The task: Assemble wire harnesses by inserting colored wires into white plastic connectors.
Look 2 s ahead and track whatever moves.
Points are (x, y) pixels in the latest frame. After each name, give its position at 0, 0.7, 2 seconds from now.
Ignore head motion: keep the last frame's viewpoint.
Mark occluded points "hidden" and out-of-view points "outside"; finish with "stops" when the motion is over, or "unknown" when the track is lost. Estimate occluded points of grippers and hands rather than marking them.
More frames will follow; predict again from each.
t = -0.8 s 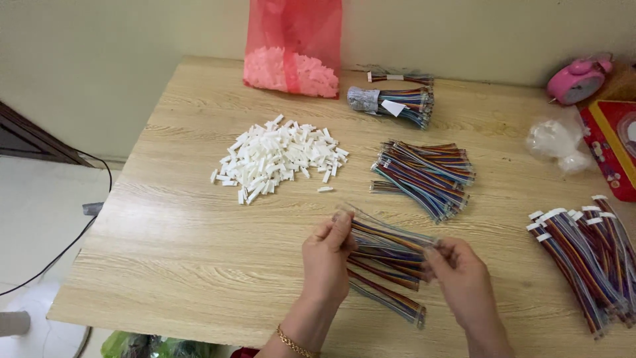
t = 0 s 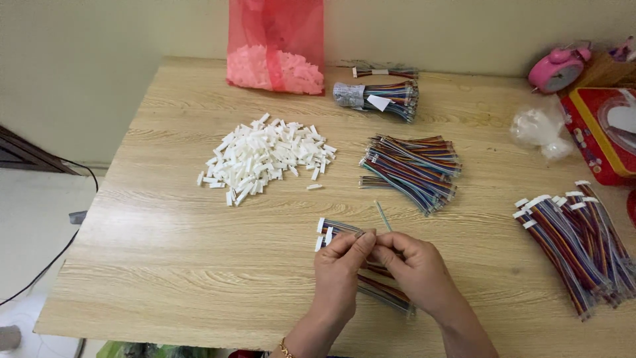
multicolored wire strip with white connector: (378, 234) (384, 240) (393, 241)

